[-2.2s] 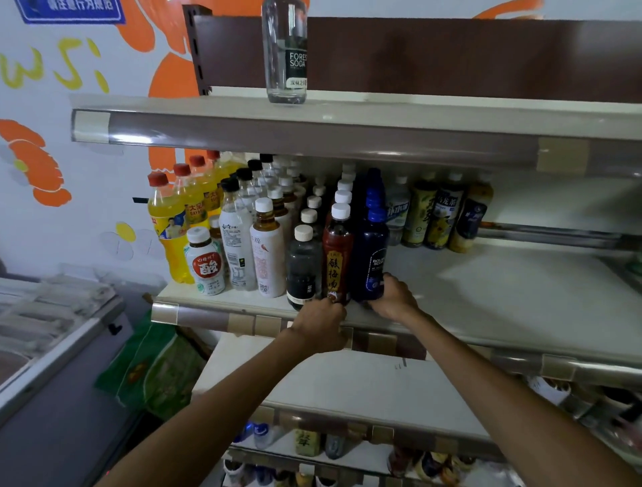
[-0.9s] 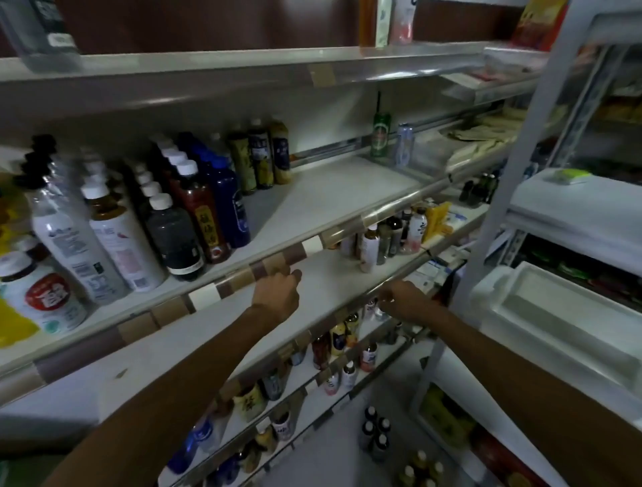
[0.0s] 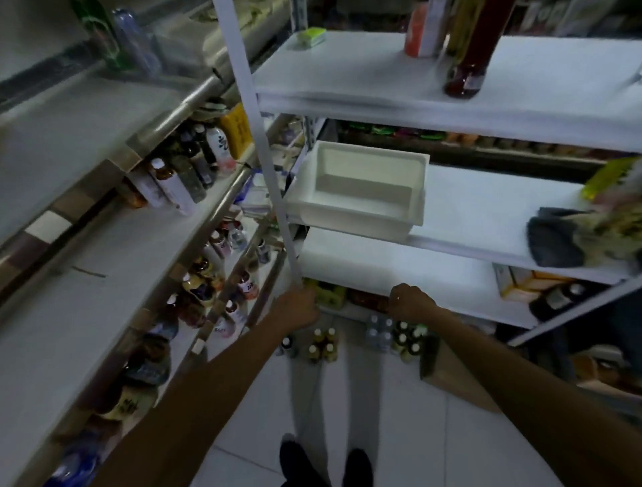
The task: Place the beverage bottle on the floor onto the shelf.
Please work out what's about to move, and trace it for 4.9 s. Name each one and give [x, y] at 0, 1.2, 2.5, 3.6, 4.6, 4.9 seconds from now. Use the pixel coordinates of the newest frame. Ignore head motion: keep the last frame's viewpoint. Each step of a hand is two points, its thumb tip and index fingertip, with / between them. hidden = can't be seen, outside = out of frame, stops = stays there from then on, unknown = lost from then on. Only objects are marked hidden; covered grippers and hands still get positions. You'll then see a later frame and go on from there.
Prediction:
clear drink bottle with blue and green label: [372, 335] [372, 335] [372, 338] [356, 325] [349, 320] [349, 319]
left hand: [315, 307]/[309, 310] [362, 366]/[361, 366] [372, 346]/[366, 329] [360, 319]/[360, 318] [351, 316]/[352, 314] [353, 314]/[353, 313]
right hand: [384, 307]/[392, 306] [394, 365]/[399, 363] [379, 345]/[390, 329] [368, 343]/[378, 335] [371, 338]/[378, 329] [374, 332]/[376, 325]

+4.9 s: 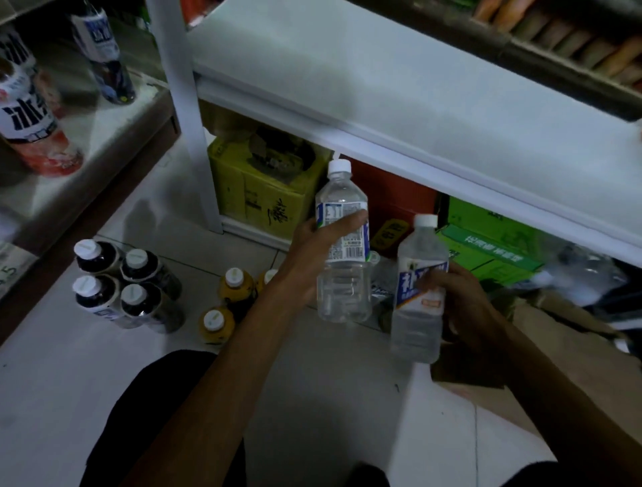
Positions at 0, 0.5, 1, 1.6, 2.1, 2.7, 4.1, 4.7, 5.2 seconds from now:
clear drink bottle with blue and green label: [343, 243] [342, 270] [337, 333] [377, 391] hidden hidden hidden hidden hidden
clear drink bottle with blue and orange label: [419, 289] [426, 259] [403, 285] outside hidden hidden hidden hidden hidden
left hand: [367, 220]/[363, 220] [379, 248]/[373, 243] [378, 318]/[354, 295] unknown
right hand: [418, 287]/[410, 267] [428, 233]/[403, 241] [378, 277]/[370, 269] [506, 318]/[505, 270] unknown

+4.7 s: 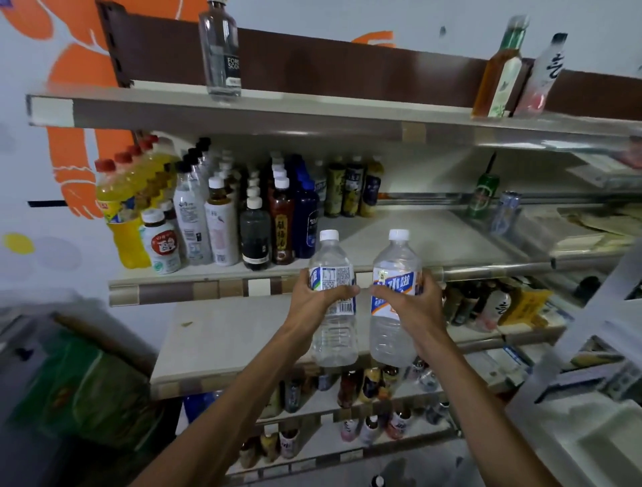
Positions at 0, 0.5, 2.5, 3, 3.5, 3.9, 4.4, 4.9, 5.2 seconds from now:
clear drink bottle with blue and green label: [332, 299] [357, 264] [338, 214] [337, 214] [346, 210] [341, 210] [334, 208] [323, 202] [324, 201]
clear drink bottle with blue and orange label: [395, 298] [415, 251] [333, 180] [332, 175] stops
left hand: [356, 292]/[333, 273] [374, 259]/[350, 245] [352, 225]/[328, 210] [351, 224]/[325, 209] [362, 216]/[334, 205] [359, 219]/[331, 210] [340, 235]/[326, 222] [341, 239]/[342, 238] [341, 249]/[342, 244]
right hand: [370, 289]/[394, 275] [381, 260]/[398, 251] [319, 197]/[322, 188] unknown

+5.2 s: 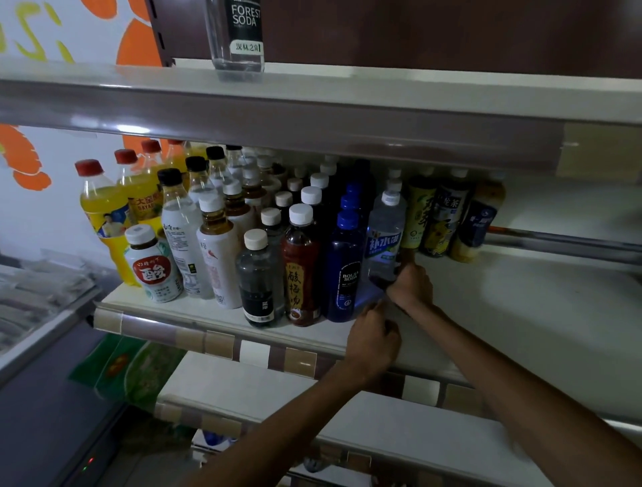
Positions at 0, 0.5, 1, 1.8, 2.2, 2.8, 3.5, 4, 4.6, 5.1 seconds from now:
left hand: [391, 322]/[396, 313] [386, 338]/[394, 327] [413, 450]/[428, 404] outside outside outside outside outside outside outside
right hand: [376, 279]/[397, 260] [403, 312]/[415, 302] [450, 453]/[448, 407] outside unknown

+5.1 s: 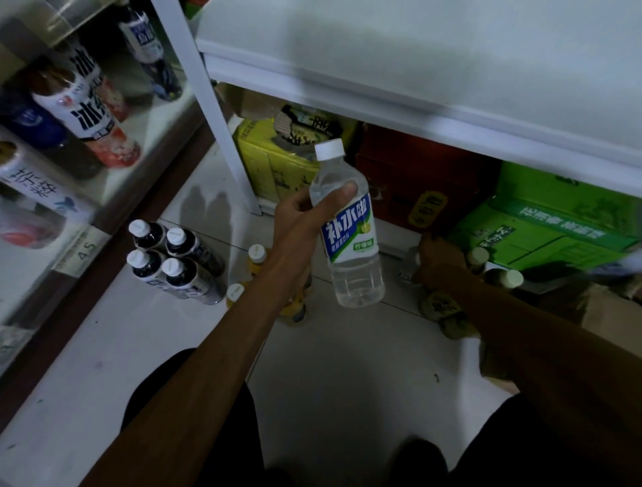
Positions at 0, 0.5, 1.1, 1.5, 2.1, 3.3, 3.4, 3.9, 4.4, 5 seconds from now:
clear drink bottle with blue and green label: [347, 226] [338, 238] [344, 237] [341, 238] [237, 297] hidden hidden hidden hidden hidden
clear drink bottle with blue and green label: [411, 265] [416, 263] [406, 240] [401, 241] [364, 317] hidden hidden hidden hidden hidden
left hand: [352, 196]/[346, 190] [363, 198]/[360, 204] [356, 185]/[363, 191] [361, 209]/[360, 213] [340, 314]/[309, 278] unknown
right hand: [413, 276]/[427, 240] [429, 261]/[427, 239] [397, 206]/[402, 205] [383, 196]/[379, 203] [323, 265]/[333, 278] unknown

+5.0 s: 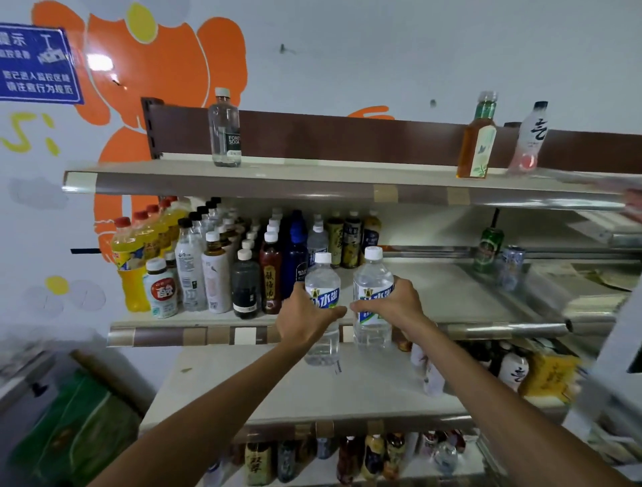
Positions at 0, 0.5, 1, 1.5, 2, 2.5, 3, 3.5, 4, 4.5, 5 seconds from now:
clear drink bottle with blue and green label: [322, 306] [332, 276] [330, 275] [325, 271] [320, 262] [318, 261] [316, 243] stops
clear drink bottle with blue and green label: [372, 298] [380, 266] [373, 269] [371, 279] [369, 279] [369, 279] [322, 277] stops
left hand: [347, 307]/[313, 290] [351, 278]/[318, 263] [348, 283]/[315, 270] [334, 290]/[332, 299] [325, 284]/[323, 288] [328, 298]/[328, 292] [316, 310]/[310, 308] [314, 302]/[305, 298] [310, 306]/[305, 300] [316, 320]/[306, 317] [306, 331]/[307, 318]
right hand: [350, 308]/[369, 286] [363, 274]/[376, 256] [357, 276]/[370, 262] [356, 283]/[372, 271] [352, 285]/[369, 270] [356, 303]/[371, 280] [312, 300]/[327, 278] [318, 307]/[323, 290] [327, 315]/[330, 286] [328, 310]/[331, 297] [339, 325]/[345, 313]

